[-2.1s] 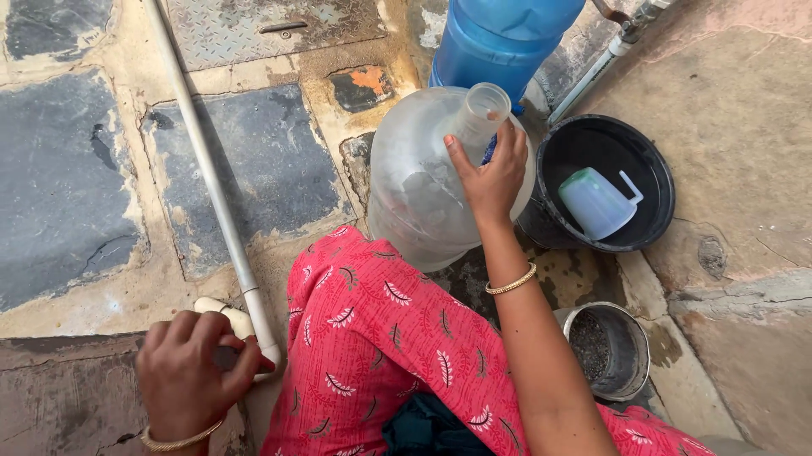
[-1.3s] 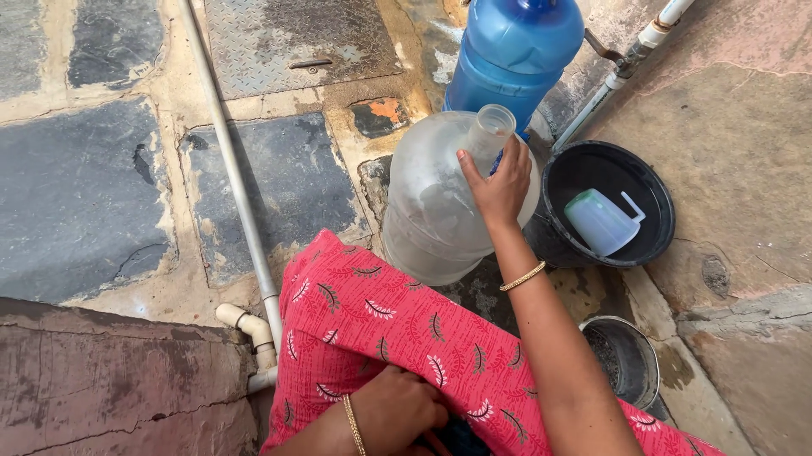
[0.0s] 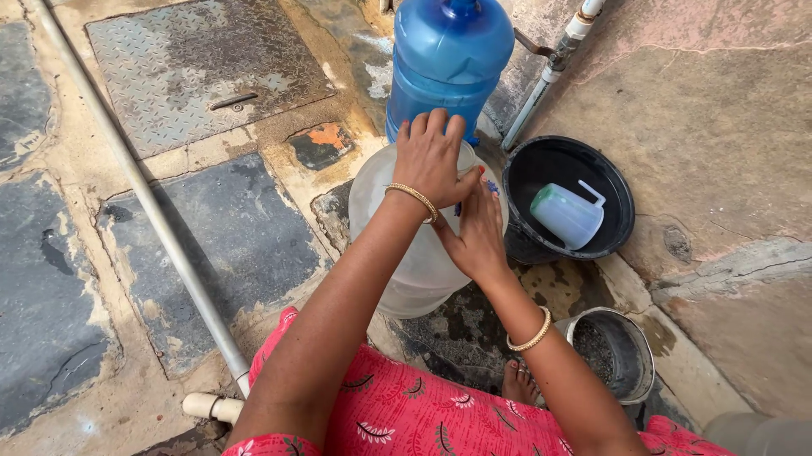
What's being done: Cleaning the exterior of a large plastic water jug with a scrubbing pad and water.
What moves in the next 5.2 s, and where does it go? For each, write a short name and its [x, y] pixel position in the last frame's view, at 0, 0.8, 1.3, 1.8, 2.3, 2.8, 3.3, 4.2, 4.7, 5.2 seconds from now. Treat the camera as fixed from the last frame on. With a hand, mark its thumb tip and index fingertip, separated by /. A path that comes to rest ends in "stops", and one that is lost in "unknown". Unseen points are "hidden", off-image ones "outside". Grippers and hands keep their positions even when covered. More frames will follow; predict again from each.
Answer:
large clear plastic water jug: [421, 231] [424, 229] [431, 225] [453, 231] [446, 232] [448, 232] [440, 232] [426, 217] [420, 221] [417, 219]
blue scrubbing pad: [480, 193] [480, 219] [506, 239] [524, 205] [514, 222] [401, 286] [494, 203] [457, 240] [482, 209] [456, 228]
left hand: [479, 166]/[459, 131] [474, 160]/[470, 154] [478, 159]/[471, 157] [457, 139]/[444, 146] [439, 133]/[431, 135] [452, 142]/[447, 142] [450, 142]/[443, 140] [391, 128]/[386, 131] [379, 138]/[373, 139] [362, 151]/[335, 139]
right hand: [423, 227]/[465, 179] [436, 270]/[455, 222] [534, 244]/[514, 214] [570, 219]/[527, 185] [516, 223]/[516, 210] [384, 313]/[382, 297] [482, 223]/[496, 187] [442, 271]/[429, 251] [478, 233]/[485, 201] [455, 258]/[471, 212]

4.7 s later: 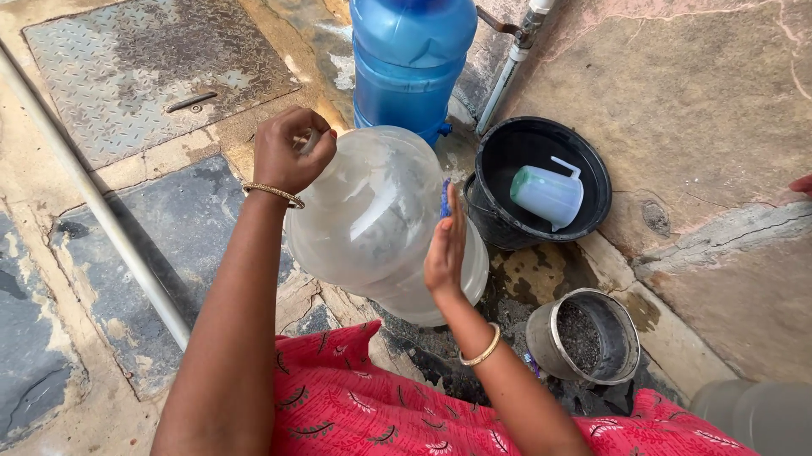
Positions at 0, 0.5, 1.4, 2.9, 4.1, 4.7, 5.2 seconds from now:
large clear plastic water jug: [381, 218] [380, 215] [384, 223] [361, 213] [363, 222] [367, 207] [362, 207]
blue scrubbing pad: [445, 200] [417, 222] [452, 215] [465, 232] [469, 250] [409, 228] [455, 231]
left hand: [328, 134]/[322, 136] [313, 149]/[285, 138] [311, 161]/[291, 148] [273, 156]/[253, 151] [264, 155]/[249, 152] [284, 136]/[262, 135] [280, 135]/[271, 136]
right hand: [441, 226]/[449, 191] [416, 254]/[433, 204] [460, 214]/[456, 202] [459, 244]/[470, 229] [466, 258]/[471, 249] [405, 258]/[425, 218] [450, 242]/[459, 223]

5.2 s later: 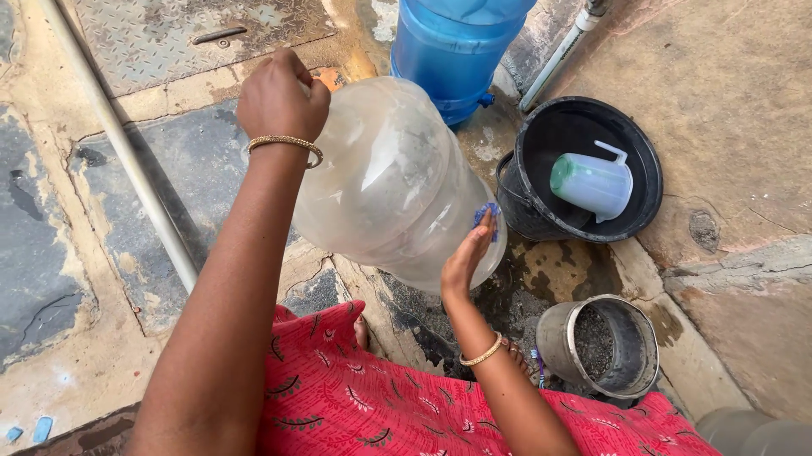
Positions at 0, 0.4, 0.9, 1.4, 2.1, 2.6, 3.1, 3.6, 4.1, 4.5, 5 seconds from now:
large clear plastic water jug: [391, 180] [391, 181] [393, 185] [397, 187] [409, 205] [413, 182] [403, 179] [390, 192] [388, 187] [390, 189] [395, 181]
blue scrubbing pad: [486, 219] [453, 196] [408, 240] [359, 245] [419, 154] [425, 135] [422, 127] [473, 136] [406, 222] [428, 236] [448, 241]
left hand: [312, 86]/[303, 86] [325, 91]/[319, 94] [333, 96]/[328, 94] [344, 96]/[334, 82] [403, 164]/[360, 108] [403, 154]/[352, 110] [399, 145]/[349, 105] [354, 120]/[348, 117] [339, 117]/[336, 118] [333, 115]/[331, 114] [317, 114]/[317, 112]
right hand: [480, 232]/[490, 211] [436, 239]/[453, 186] [380, 278]/[413, 229] [350, 280]/[346, 242] [413, 168]/[441, 113] [590, 189]/[575, 192] [468, 61]/[473, 94] [480, 147]/[471, 118] [397, 247]/[401, 205] [428, 257]/[458, 207] [437, 259]/[472, 225]

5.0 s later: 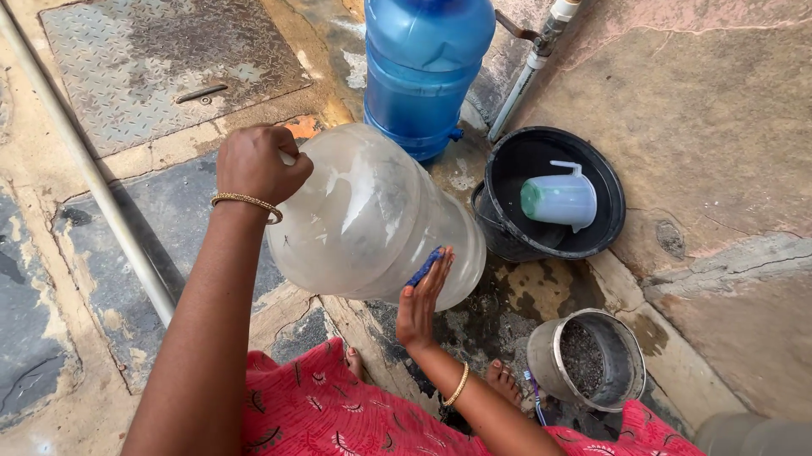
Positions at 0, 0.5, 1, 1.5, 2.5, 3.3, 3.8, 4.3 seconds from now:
large clear plastic water jug: [370, 215] [363, 220] [362, 232] [357, 229] [363, 219] [356, 218] stops
blue scrubbing pad: [425, 267] [475, 264] [474, 245] [477, 244] [485, 242] [474, 256] [473, 260] [494, 260]
left hand: [294, 161]/[294, 159] [289, 165]/[283, 164] [287, 176]/[274, 173] [281, 175]/[265, 176] [287, 172]/[258, 160] [292, 159]/[272, 149] [312, 150]/[295, 142] [317, 164]/[285, 145]
right hand: [415, 285]/[446, 250] [463, 273]/[486, 247] [484, 239]/[477, 236] [480, 253]/[473, 261] [497, 248]/[483, 265] [463, 261]/[479, 250] [476, 262]/[482, 258] [490, 251]/[489, 253]

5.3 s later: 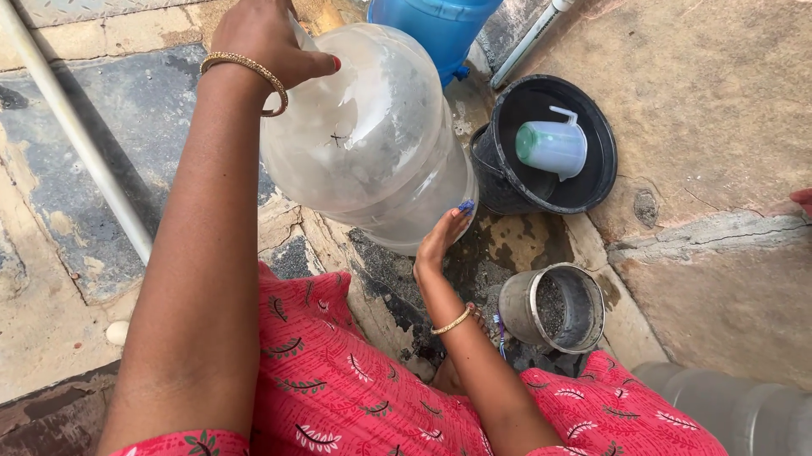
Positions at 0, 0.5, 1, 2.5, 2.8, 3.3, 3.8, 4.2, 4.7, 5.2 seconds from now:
large clear plastic water jug: [370, 137] [365, 138] [363, 144] [373, 150] [362, 155] [367, 154] [365, 161] [380, 179] [373, 138] [322, 129]
blue scrubbing pad: [466, 208] [468, 211] [446, 140] [247, 135] [379, 133] [385, 100] hidden hidden hidden [371, 147]
left hand: [335, 70]/[292, 16] [336, 65]/outside [335, 59]/[299, 8] [371, 42]/[352, 29] [369, 50]/[349, 32] [383, 32]/[364, 32] [385, 39]/outside [398, 111]/[424, 72] [435, 83]/[412, 38] [416, 65]/[414, 56]
right hand: [458, 210]/[472, 215] [476, 213]/[472, 213] [453, 159]/[449, 127] [228, 228]/[243, 150] [352, 182]/[361, 122] [318, 158]/[358, 85] [312, 123]/[344, 49] [391, 150]/[372, 116] [390, 88]/[427, 64] [331, 158]/[390, 104]

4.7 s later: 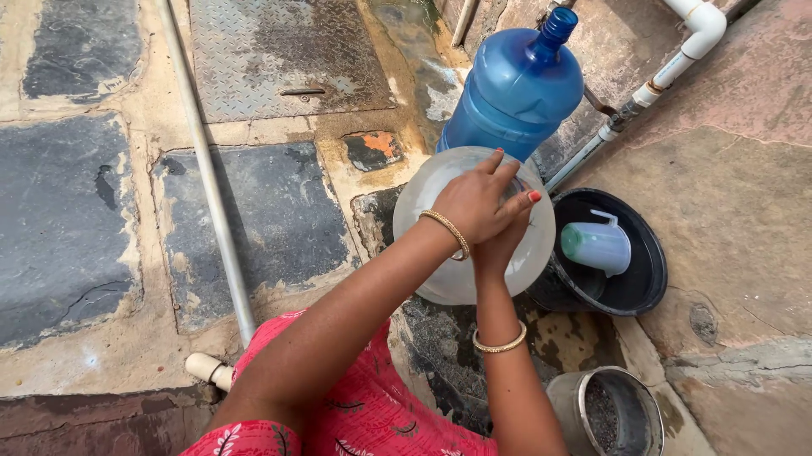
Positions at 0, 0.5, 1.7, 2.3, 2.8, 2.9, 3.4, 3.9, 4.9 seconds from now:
large clear plastic water jug: [469, 228] [432, 217] [478, 227] [468, 231] [474, 228] [471, 226] [460, 223] [466, 225] [457, 224]
blue scrubbing pad: hidden [465, 235] [432, 257] [527, 234] [539, 217] [547, 214] [531, 218] [525, 257] [527, 287]
left hand: [529, 193]/[511, 159] [515, 179]/[512, 172] [506, 146]/[485, 146] [498, 170]/[490, 162] [493, 168]/[483, 164] [485, 162]/[475, 161] [459, 166]/[450, 162] [448, 163]/[437, 160] [432, 164]/[419, 160]
right hand: [490, 192]/[519, 177] [430, 239]/[486, 203] [407, 275]/[402, 252] [505, 248]/[519, 220] [524, 225]/[537, 202] [532, 229]/[551, 211] [535, 235]/[537, 215] [519, 266]/[531, 253] [524, 294]/[535, 278]

